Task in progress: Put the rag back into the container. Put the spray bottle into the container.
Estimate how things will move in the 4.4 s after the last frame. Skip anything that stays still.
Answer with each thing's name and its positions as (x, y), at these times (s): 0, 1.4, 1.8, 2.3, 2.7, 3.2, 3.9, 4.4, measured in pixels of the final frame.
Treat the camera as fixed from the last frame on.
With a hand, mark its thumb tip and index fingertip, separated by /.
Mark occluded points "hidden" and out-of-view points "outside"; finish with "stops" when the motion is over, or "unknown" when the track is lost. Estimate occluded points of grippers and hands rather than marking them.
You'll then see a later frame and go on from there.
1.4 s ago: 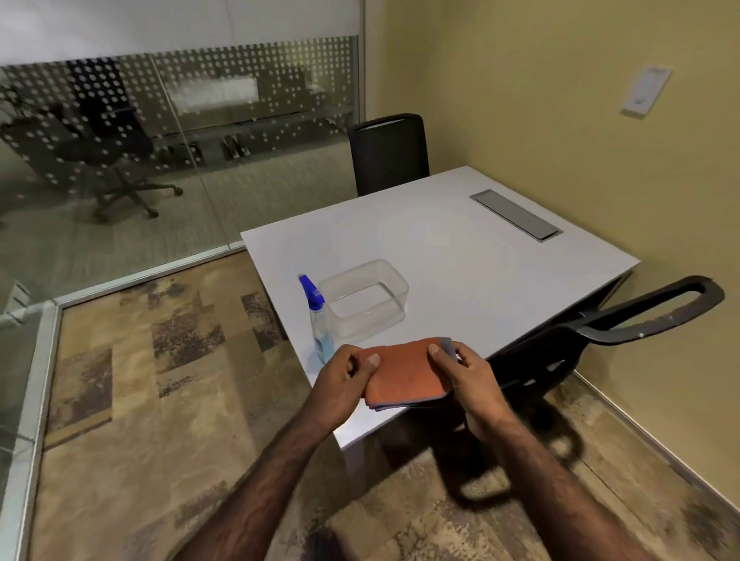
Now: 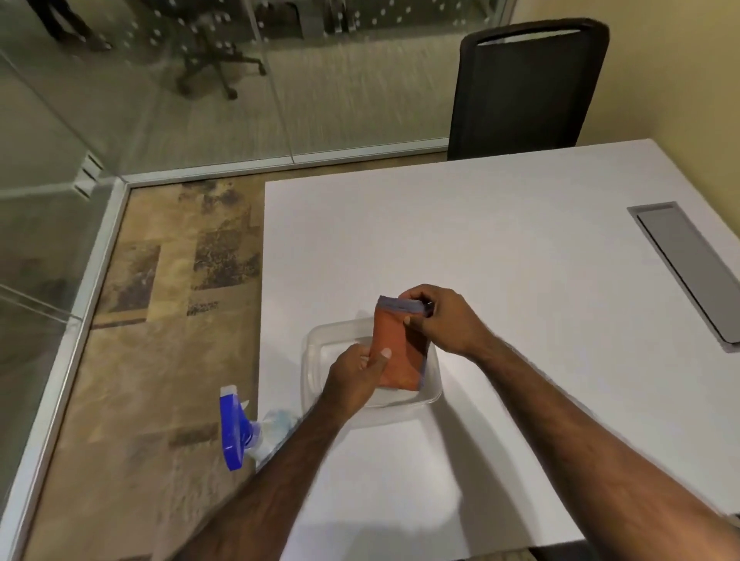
folded orange and gray rag: (400, 345) (370, 376) (367, 415) stops
spray bottle with blue nozzle: (257, 434) (257, 434) (257, 434) (257, 434) (260, 422) (265, 381) (330, 339) (329, 345)
left hand: (387, 348)/(377, 356) (373, 396)/(360, 375) (328, 513)/(323, 466) (244, 485)/(210, 449) (260, 443)/(231, 409) (265, 403)/(244, 370) (322, 352)/(314, 321) (328, 353)/(315, 324)
right hand: (413, 319)/(402, 305) (381, 376)/(372, 350) (332, 446)/(326, 410) (253, 484)/(276, 420) (251, 462)/(268, 415) (254, 423)/(261, 383) (318, 367)/(323, 332) (322, 370)/(325, 337)

